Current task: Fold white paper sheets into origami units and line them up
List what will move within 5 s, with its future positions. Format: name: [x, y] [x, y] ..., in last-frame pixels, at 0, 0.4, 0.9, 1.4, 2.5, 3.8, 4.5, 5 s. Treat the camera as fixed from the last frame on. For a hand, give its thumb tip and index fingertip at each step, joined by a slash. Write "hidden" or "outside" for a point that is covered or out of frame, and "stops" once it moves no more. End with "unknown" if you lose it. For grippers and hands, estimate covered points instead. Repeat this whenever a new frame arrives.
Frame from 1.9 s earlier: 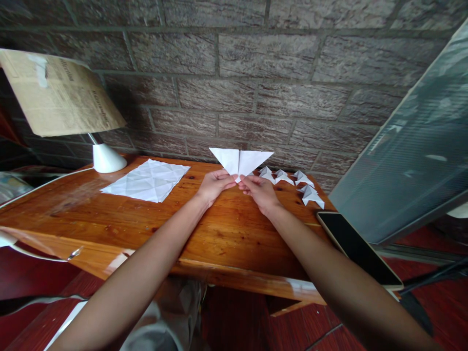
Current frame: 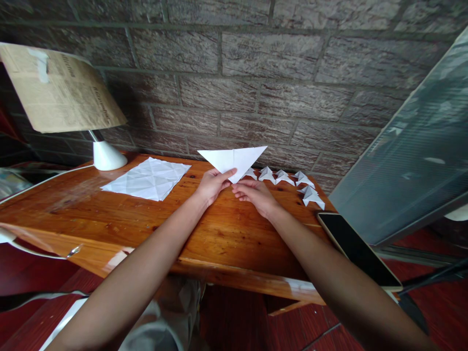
folded white origami paper: [234, 162] [235, 162] [233, 161] [234, 160] [235, 170] [239, 175] [235, 177] [245, 172]
left hand: [238, 170]/[234, 170] [239, 171]/[236, 171] [239, 169]/[236, 171] [238, 168]/[235, 171] [235, 163]/[236, 165] [220, 156]/[224, 172] [207, 157]/[221, 156] [195, 149]/[204, 150]
right hand: [233, 186]/[232, 186] [234, 186]/[233, 188] [234, 186]/[233, 187] [234, 184]/[233, 186] [239, 176]/[239, 181] [239, 177]/[240, 172] [234, 178]/[235, 173] [245, 173]/[246, 172]

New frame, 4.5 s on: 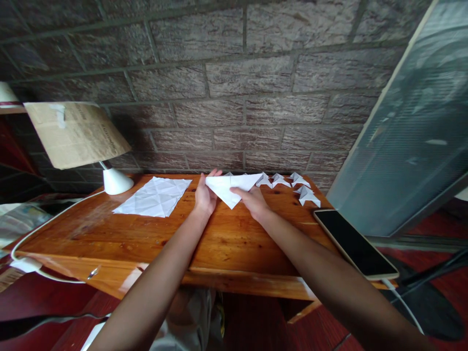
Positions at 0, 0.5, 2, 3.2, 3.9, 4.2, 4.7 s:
folded white origami paper: [232, 187] [241, 181] [235, 170] [236, 169] [243, 182] [241, 180] [238, 179]
left hand: [205, 172]/[217, 169] [194, 165]/[202, 165] [236, 177]/[233, 174] [231, 172]/[226, 169] [242, 185]/[240, 183] [240, 183]/[237, 179] [236, 179]/[235, 173]
right hand: [231, 188]/[232, 183] [241, 182]/[242, 181] [248, 168]/[251, 166] [242, 174]/[243, 175] [251, 182]/[251, 184] [300, 213]/[315, 203] [251, 183]/[249, 167]

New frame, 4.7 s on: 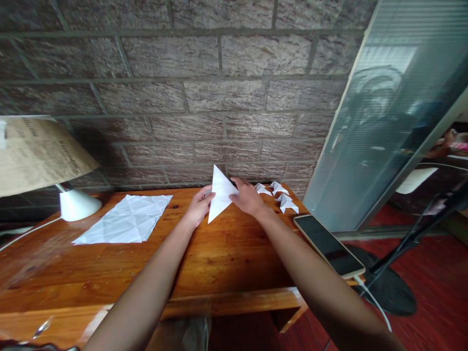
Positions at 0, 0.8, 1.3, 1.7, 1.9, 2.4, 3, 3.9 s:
folded white origami paper: [221, 192] [215, 197] [215, 197] [216, 200] [216, 201] [216, 203] [217, 209] [217, 205]
left hand: [219, 193]/[217, 186] [220, 197]/[219, 190] [220, 195]/[218, 191] [221, 194]/[219, 195] stops
right hand: [234, 195]/[231, 179] [224, 200]/[222, 192] [227, 195]/[223, 192] [225, 196]/[220, 191] [225, 195]/[221, 191] [224, 197]/[223, 192] [225, 197]/[222, 195] [223, 195]/[225, 197]

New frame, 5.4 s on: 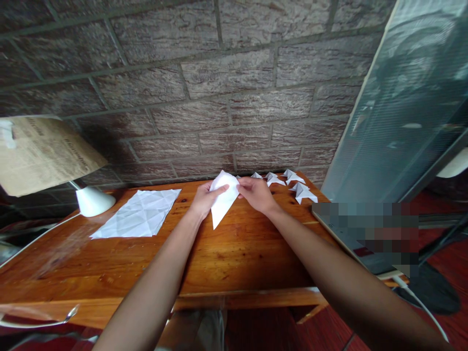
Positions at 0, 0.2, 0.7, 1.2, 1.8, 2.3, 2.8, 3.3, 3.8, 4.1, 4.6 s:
folded white origami paper: [224, 195] [222, 195] [228, 195] [226, 197] [225, 198] [239, 197] [242, 201] [239, 200] stops
left hand: [230, 187]/[227, 185] [228, 183]/[226, 182] [229, 184]/[223, 174] [225, 180]/[221, 179] [222, 178]/[221, 177] [228, 182]/[229, 177] [234, 188]/[234, 184] [234, 187]/[236, 188] [234, 186]/[234, 191] stops
right hand: [236, 187]/[230, 184] [234, 187]/[232, 183] [235, 183]/[234, 179] [232, 184]/[232, 180] [231, 185]/[233, 184] [243, 177]/[240, 175] [238, 182]/[235, 178] [237, 184]/[236, 183] [235, 186]/[234, 183] [233, 186]/[233, 183] [233, 190]/[232, 182]

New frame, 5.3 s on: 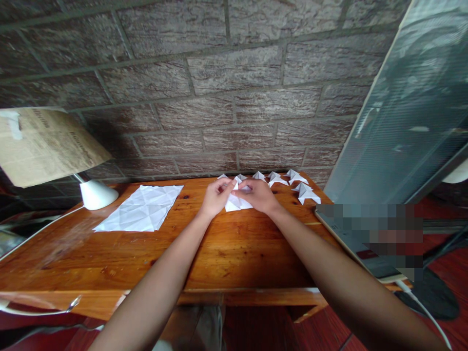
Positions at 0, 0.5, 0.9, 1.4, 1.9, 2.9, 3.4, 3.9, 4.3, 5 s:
folded white origami paper: [237, 199] [236, 200] [236, 196] [242, 184] [244, 190] [232, 197] [227, 196] [227, 196] [228, 200] [225, 196]
left hand: [238, 182]/[237, 186] [238, 188]/[239, 188] [234, 181]/[236, 179] [232, 180]/[233, 174] [235, 186]/[232, 168] [232, 184]/[231, 176] [234, 186]/[233, 180] [233, 188]/[233, 182] [233, 186]/[232, 180] [230, 180]/[227, 179]
right hand: [233, 191]/[235, 191] [233, 194]/[233, 194] [235, 187]/[235, 190] [245, 179]/[244, 164] [243, 175]/[246, 166] [234, 182]/[235, 179] [233, 186]/[234, 184] [233, 185]/[234, 183] [235, 186]/[234, 182] [232, 184]/[231, 180]

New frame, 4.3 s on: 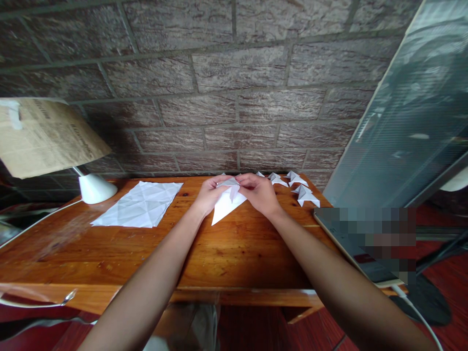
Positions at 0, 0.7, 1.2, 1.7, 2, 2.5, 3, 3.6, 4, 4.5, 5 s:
folded white origami paper: [227, 199] [225, 195] [226, 194] [226, 195] [228, 195] [241, 195] [242, 194] [242, 195] [240, 197] [240, 197] [234, 195]
left hand: [234, 186]/[233, 179] [231, 179]/[227, 178] [228, 176]/[226, 180] [227, 175]/[227, 178] [230, 178]/[229, 170] [235, 181]/[237, 179] [236, 181]/[236, 177] [241, 187]/[239, 179] [240, 184]/[237, 184] [240, 184]/[238, 184] [235, 178]/[235, 183]
right hand: [236, 186]/[234, 182] [232, 183]/[231, 180] [236, 184]/[232, 179] [236, 182]/[230, 180] [240, 183]/[232, 177] [244, 177]/[241, 170] [242, 177]/[239, 175] [242, 177]/[237, 179] [241, 180]/[235, 180] [241, 178]/[239, 179] [230, 193]/[234, 192]

